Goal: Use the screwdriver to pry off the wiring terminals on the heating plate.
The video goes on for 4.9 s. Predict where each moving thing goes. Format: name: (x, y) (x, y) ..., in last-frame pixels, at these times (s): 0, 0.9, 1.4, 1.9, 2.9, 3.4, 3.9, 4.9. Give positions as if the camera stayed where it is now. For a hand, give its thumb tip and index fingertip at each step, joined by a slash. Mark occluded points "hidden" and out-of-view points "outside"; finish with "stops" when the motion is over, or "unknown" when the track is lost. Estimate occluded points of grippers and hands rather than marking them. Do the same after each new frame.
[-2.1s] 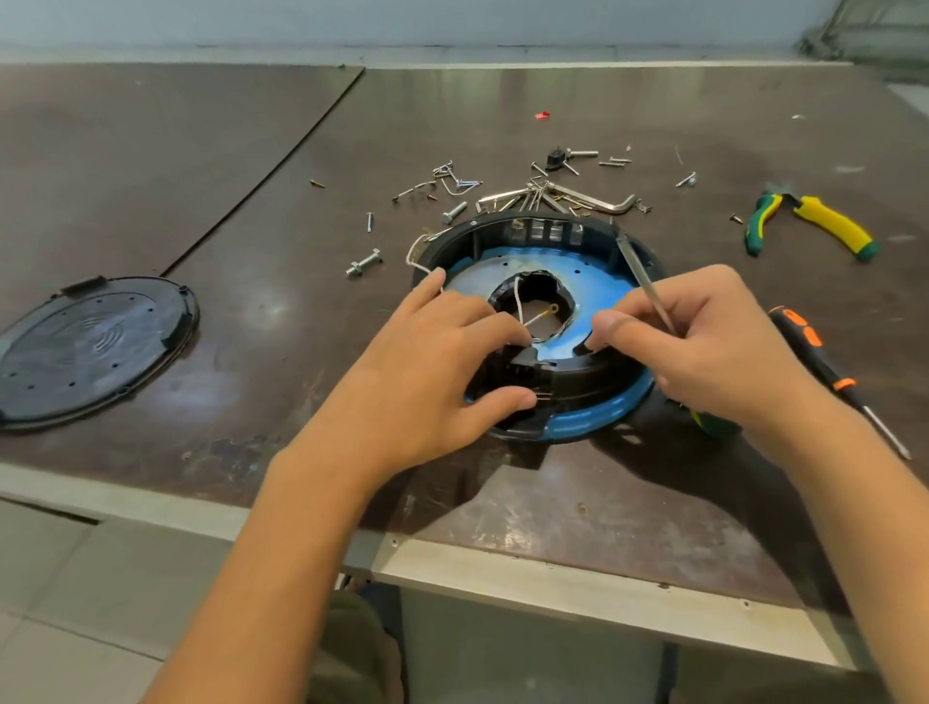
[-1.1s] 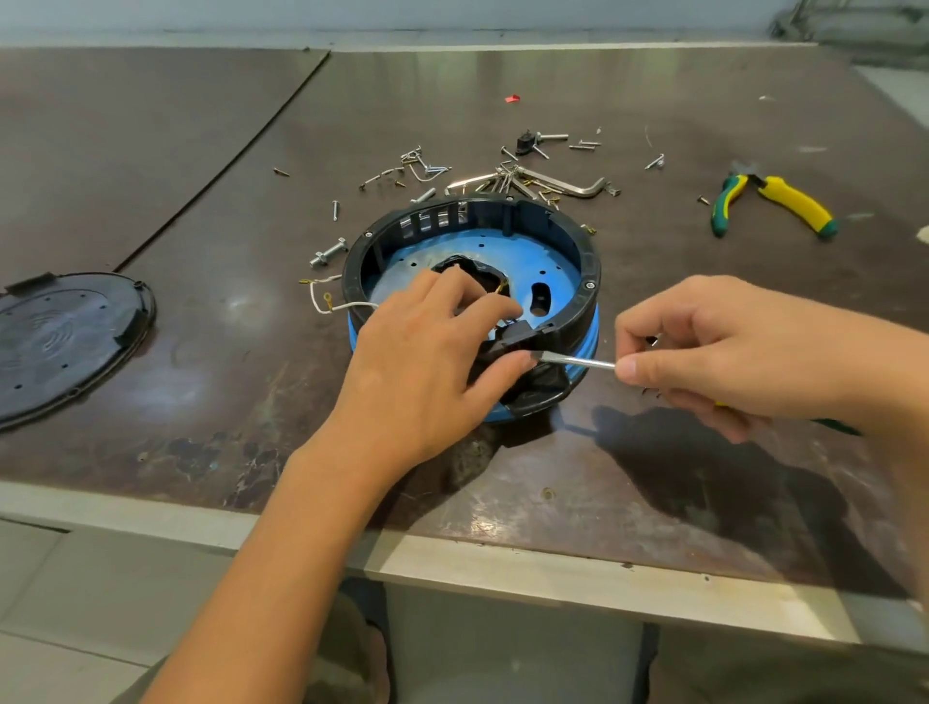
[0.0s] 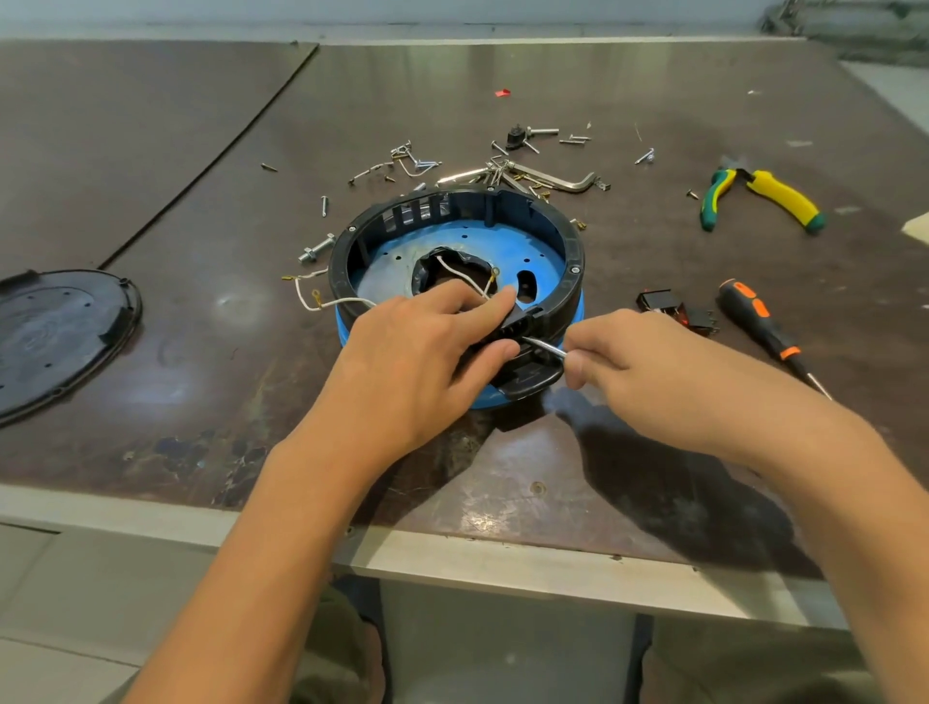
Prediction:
green and yellow screwdriver: (639, 392) (638, 392) (629, 412) (634, 416) (622, 404) (632, 396) (649, 355) (683, 353)
black socket with white wires: (518, 319) (516, 314) (512, 314) (514, 312) (512, 307) (503, 290) (547, 299) (624, 254)
left hand: (512, 337)/(514, 285) (514, 337)/(517, 283) (503, 337)/(487, 300) (509, 336)/(496, 295) (509, 318)/(500, 288) (492, 294)/(488, 272) (534, 319)/(538, 273) (533, 335)/(520, 308)
right hand: (569, 356)/(584, 390) (552, 349)/(578, 382) (542, 335)/(573, 387) (539, 334)/(556, 392) (530, 337)/(580, 404) (530, 345)/(591, 410) (561, 284)/(558, 310) (607, 274)/(603, 276)

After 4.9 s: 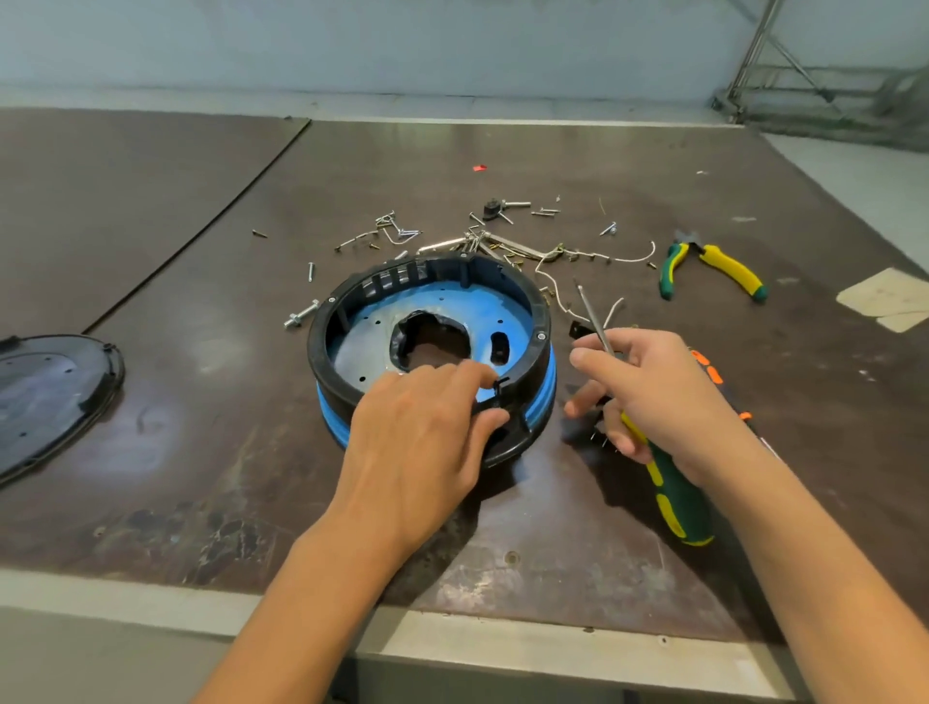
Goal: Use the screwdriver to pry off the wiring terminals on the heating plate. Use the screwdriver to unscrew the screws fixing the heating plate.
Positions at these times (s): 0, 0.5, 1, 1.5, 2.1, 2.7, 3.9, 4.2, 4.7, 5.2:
round blue and black heating plate housing: (431, 356) (472, 292) (484, 313) (443, 290) (435, 350) (418, 343) (418, 352) (428, 355) stops
green and yellow screwdriver: (639, 430) (622, 405) (610, 423) (587, 444) (581, 423) (605, 390) (549, 425) stops
black and orange screwdriver: (727, 396) (727, 396) (727, 396) (727, 396) (727, 396) (727, 396) (650, 280) (538, 315) (520, 329) (512, 333)
left hand: (504, 408)/(492, 381) (414, 309)/(428, 288) (331, 277)/(420, 290) (349, 333)/(273, 226) (386, 383)/(441, 364) (480, 421)/(460, 427) (501, 427)/(512, 397) (508, 442)/(519, 410) (508, 446)/(500, 416) (503, 449)/(508, 399)
right hand: (572, 347)/(569, 349) (575, 307)/(542, 320) (550, 341)/(580, 316) (515, 388)/(519, 369) (533, 353)/(520, 341) (599, 336)/(619, 279) (694, 234)/(690, 197) (579, 268)/(571, 232) (565, 285)/(554, 246) (556, 287)/(545, 246)

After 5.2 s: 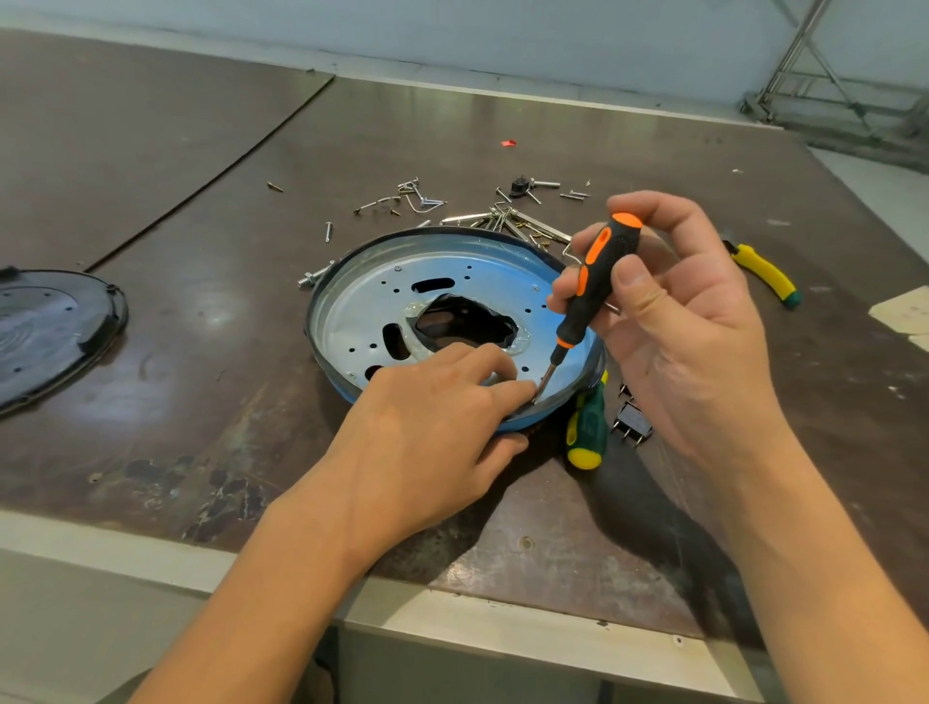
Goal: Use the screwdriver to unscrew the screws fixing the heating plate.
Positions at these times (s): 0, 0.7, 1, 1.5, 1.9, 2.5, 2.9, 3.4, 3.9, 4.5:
black and orange screwdriver: (586, 298) (575, 302) (570, 311) (568, 299) (564, 302) (566, 304) (571, 306) (579, 302) (567, 301) (577, 300)
right hand: (611, 262)/(604, 217) (607, 266)/(583, 220) (562, 258)/(572, 214) (598, 249)/(578, 211) (578, 261)/(582, 203) (590, 237)/(582, 209) (584, 247)/(587, 212) (622, 237)/(603, 204) (576, 252)/(581, 202) (611, 254)/(599, 199)

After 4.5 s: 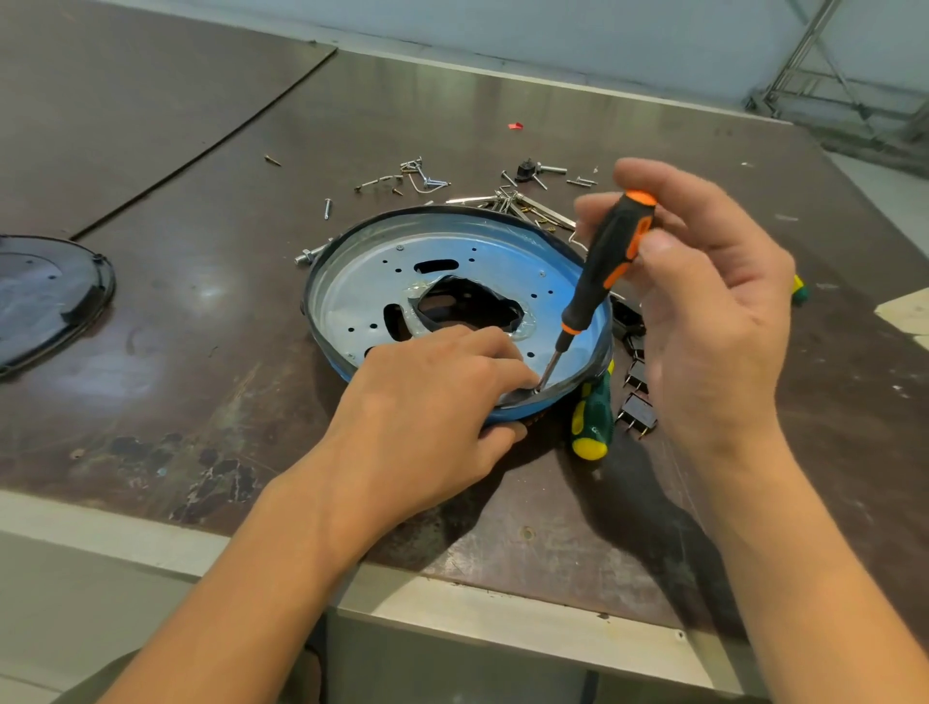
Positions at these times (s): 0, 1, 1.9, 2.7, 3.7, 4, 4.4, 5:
left hand: (534, 418)/(546, 363) (542, 441)/(553, 366) (547, 449)/(561, 358) (548, 441)/(561, 360) (549, 454)/(555, 358) (570, 446)/(553, 371) (525, 385)/(546, 387) (553, 378)/(538, 387)
right hand: (631, 234)/(621, 174) (628, 231)/(621, 176) (632, 214)/(620, 172) (619, 210)/(631, 176) (617, 221)/(617, 174) (631, 230)/(627, 170) (624, 225)/(611, 170) (611, 236)/(624, 170)

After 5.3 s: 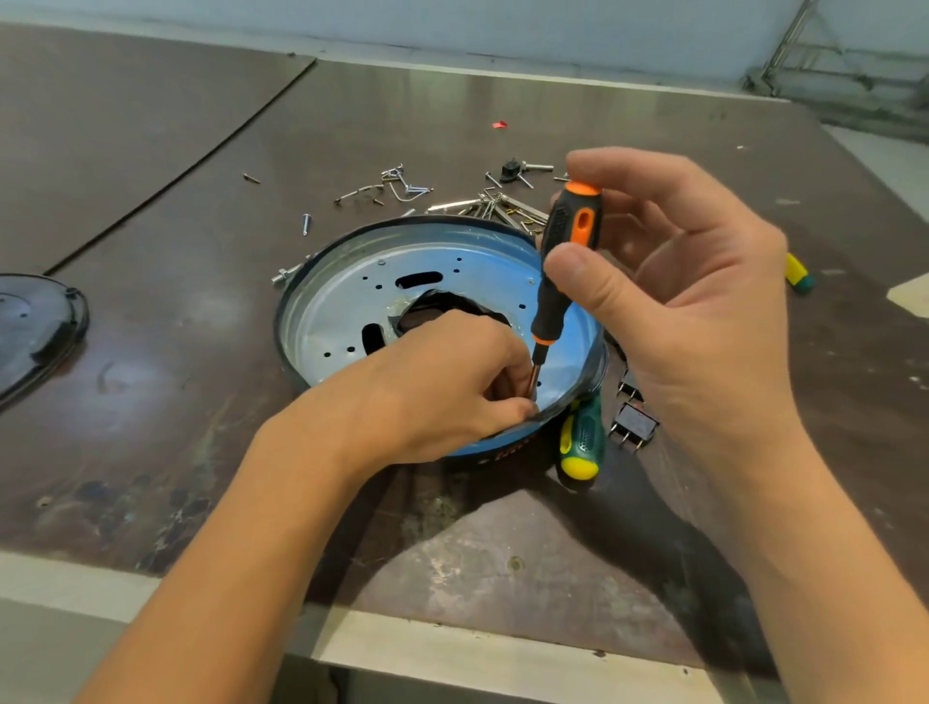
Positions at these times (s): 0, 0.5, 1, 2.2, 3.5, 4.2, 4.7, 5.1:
green and yellow screwdriver: (585, 421) (585, 421) (585, 421) (585, 421) (585, 421) (585, 421) (585, 421) (604, 450)
black and orange screwdriver: (557, 279) (560, 287) (558, 282) (560, 281) (606, 255) (673, 231) (675, 291) (761, 340)
small silver screw: hidden hidden hidden hidden hidden (566, 313) (626, 278) (717, 338)
left hand: (540, 399)/(522, 406) (547, 405)/(516, 409) (549, 402)/(508, 410) (554, 403)/(520, 406) (553, 404)/(524, 421) (552, 277)/(536, 290) (602, 297)/(587, 254) (641, 495)/(634, 418)
right hand: (545, 254)/(568, 177) (535, 260)/(565, 188) (569, 241)/(563, 175) (539, 247)/(564, 161) (631, 220)/(624, 143) (708, 195)/(736, 106) (615, 292)/(611, 276) (731, 343)/(718, 339)

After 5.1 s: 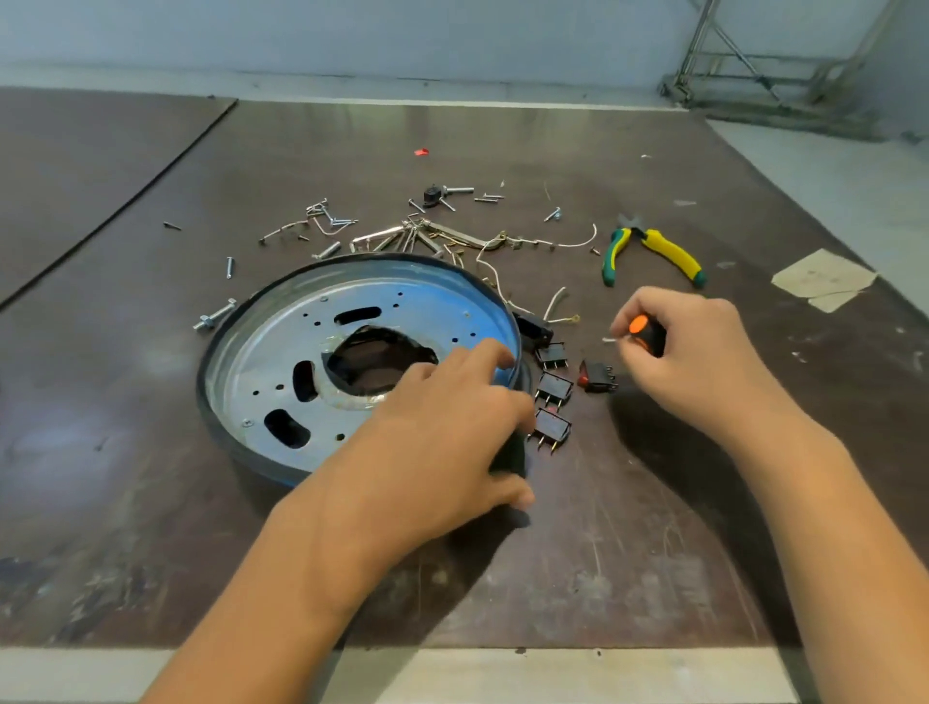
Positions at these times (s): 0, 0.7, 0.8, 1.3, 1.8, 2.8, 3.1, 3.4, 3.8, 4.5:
round blue and black heating plate housing: (361, 372) (361, 372) (361, 372) (361, 372) (361, 372) (367, 405) (355, 413) (348, 416) stops
green and yellow screwdriver: (514, 457) (555, 425) (569, 418) (439, 236) (334, 264) (317, 269) (347, 279) (342, 285) (336, 291) (332, 293)
black and orange screwdriver: (649, 337) (638, 325) (636, 325) (602, 328) (526, 325) (574, 383) (552, 376) (597, 367) (602, 244) (514, 290)
left hand: (547, 495)/(539, 423) (546, 492)/(580, 449) (578, 494)/(610, 450) (334, 197)/(362, 159) (334, 244)/(349, 247) (341, 260)/(323, 245) (373, 285)/(362, 262) (365, 274)/(351, 268) (348, 291)/(329, 269) (343, 287)/(322, 273)
right hand: (627, 343)/(612, 340) (597, 320)/(587, 320) (595, 323)/(583, 323) (558, 327)/(537, 284) (478, 310)/(462, 308) (497, 352)/(513, 350) (510, 373)/(498, 371) (503, 307)/(505, 310) (589, 150)/(634, 128) (519, 214)/(505, 234)

